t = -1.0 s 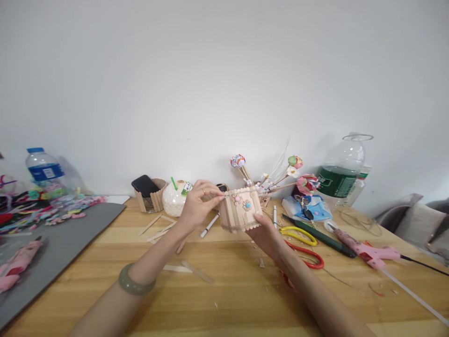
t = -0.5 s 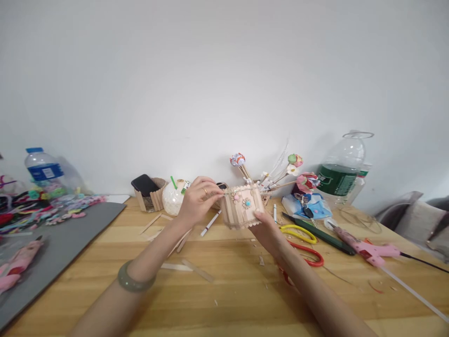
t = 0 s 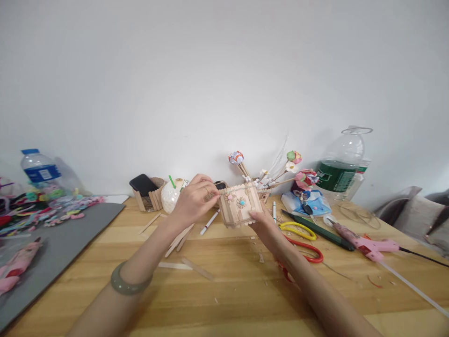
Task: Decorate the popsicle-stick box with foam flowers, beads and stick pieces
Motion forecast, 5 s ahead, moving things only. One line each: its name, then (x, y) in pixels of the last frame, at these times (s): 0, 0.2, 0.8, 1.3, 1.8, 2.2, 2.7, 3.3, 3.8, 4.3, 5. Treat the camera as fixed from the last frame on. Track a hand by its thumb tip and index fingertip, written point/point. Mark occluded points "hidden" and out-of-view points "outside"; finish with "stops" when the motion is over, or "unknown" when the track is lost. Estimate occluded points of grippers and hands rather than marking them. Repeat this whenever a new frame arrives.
decorated popsicle-stick box: (240, 205) (241, 205) (240, 205) (239, 206) (243, 202) (241, 203) (240, 205) (246, 201) (249, 204) (245, 199) (244, 201)
left hand: (218, 193)/(220, 197) (219, 194)/(222, 199) (216, 194)/(219, 198) (217, 194)/(218, 199) (220, 190)/(224, 193) (219, 190)/(221, 197) (216, 191)/(217, 196) (218, 196)/(233, 188) (220, 193)/(218, 175) unknown
right hand: (250, 211)/(246, 193) (250, 210)/(248, 193) (249, 211)/(247, 195) (247, 213)/(246, 196) (250, 209)/(251, 192) (249, 211)/(251, 194) (245, 218)/(252, 200) (256, 212)/(250, 192) (265, 213)/(250, 193) (252, 217)/(261, 192) (243, 223)/(264, 195)

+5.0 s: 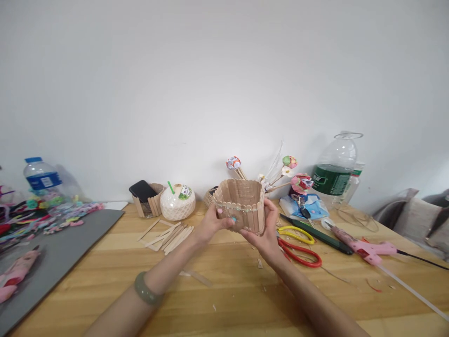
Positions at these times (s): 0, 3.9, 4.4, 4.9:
decorated popsicle-stick box: (240, 206) (250, 229) (254, 242) (256, 241)
left hand: (237, 220)/(235, 203) (233, 249)/(231, 229) (229, 243)/(241, 239) (244, 280)/(254, 217)
right hand: (240, 227)/(260, 199) (263, 207)/(249, 216) unknown

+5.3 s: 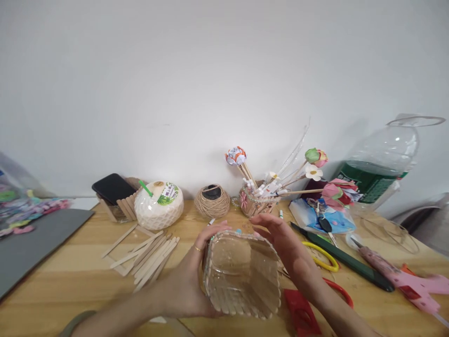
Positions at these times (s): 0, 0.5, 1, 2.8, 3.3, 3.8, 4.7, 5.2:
decorated popsicle-stick box: (242, 274) (236, 263) (237, 267) (237, 275) (237, 280) (235, 277) (228, 251) (227, 242)
left hand: (230, 321)/(225, 230) (227, 307)/(216, 225) (230, 314)/(217, 227) (219, 323)/(215, 253) unknown
right hand: (300, 267)/(259, 220) (242, 319)/(256, 225) (242, 312)/(254, 227) (244, 311)/(263, 251) (247, 314)/(267, 262) (243, 312)/(259, 251) (242, 293)/(240, 224) (238, 272)/(241, 216)

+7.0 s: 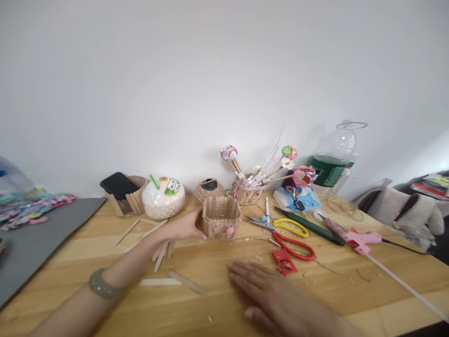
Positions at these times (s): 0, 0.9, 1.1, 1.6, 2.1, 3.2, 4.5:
pale wide popsicle stick: (160, 282) (160, 282) (160, 282) (160, 282) (147, 277) (160, 262) (160, 262)
darker wide popsicle stick: (188, 283) (209, 257) (204, 260) (176, 278) (171, 272) (163, 262) hidden
left hand: (209, 240)/(216, 208) (186, 265)/(191, 265) (176, 235)/(181, 241) (181, 220)/(182, 225) (187, 225)/(188, 218) (180, 217)/(182, 223) (227, 236)/(229, 223)
right hand: (247, 306)/(229, 271) (229, 284)/(219, 264) (220, 268)/(217, 265) (189, 278)/(188, 276) (161, 279)/(162, 276) outside/(215, 276) (247, 258)/(245, 266)

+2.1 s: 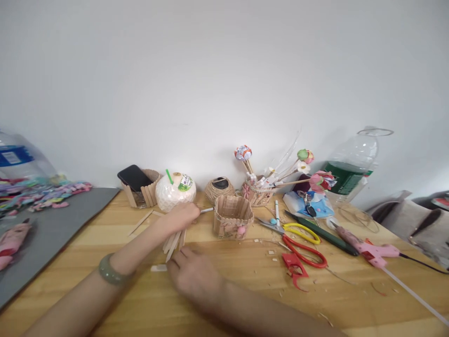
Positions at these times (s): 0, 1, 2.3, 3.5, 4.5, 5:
decorated popsicle-stick box: (233, 217) (233, 217) (233, 214) (229, 223) (228, 226) (231, 227)
pale wide popsicle stick: (161, 268) (191, 253) stops
darker wide popsicle stick: (183, 266) (175, 255) hidden hidden hidden hidden
left hand: (197, 221)/(198, 214) (193, 213)/(194, 219) (240, 236)/(243, 223) (227, 216)/(227, 213) (223, 217)/(222, 215) (227, 218)/(225, 216)
right hand: (174, 271)/(174, 269) outside/(227, 274) (258, 259)/(255, 267) (246, 242)/(258, 241) (246, 244)/(258, 244) (260, 237)/(250, 220)

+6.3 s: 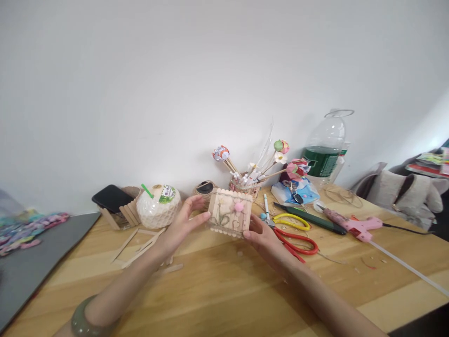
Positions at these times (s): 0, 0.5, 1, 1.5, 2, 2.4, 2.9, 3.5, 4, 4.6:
decorated popsicle-stick box: (230, 213) (231, 214) (228, 214) (224, 218) (225, 219) (229, 221) (230, 220) (228, 223) stops
left hand: (209, 211)/(205, 198) (232, 238)/(217, 206) (222, 228)/(210, 210) (217, 228)/(209, 204) (222, 233)/(209, 205) (228, 240)/(210, 206) (228, 239)/(209, 205) (228, 246)/(215, 209) (229, 248)/(218, 213) (227, 246)/(215, 213)
right hand: (245, 232)/(237, 209) (239, 233)/(239, 209) (239, 234)/(235, 208) (239, 233)/(231, 213) (240, 231)/(231, 212) (237, 233)/(233, 212) (239, 231)/(235, 212) (242, 228)/(247, 210) (244, 226)/(240, 213) (241, 229)/(237, 231)

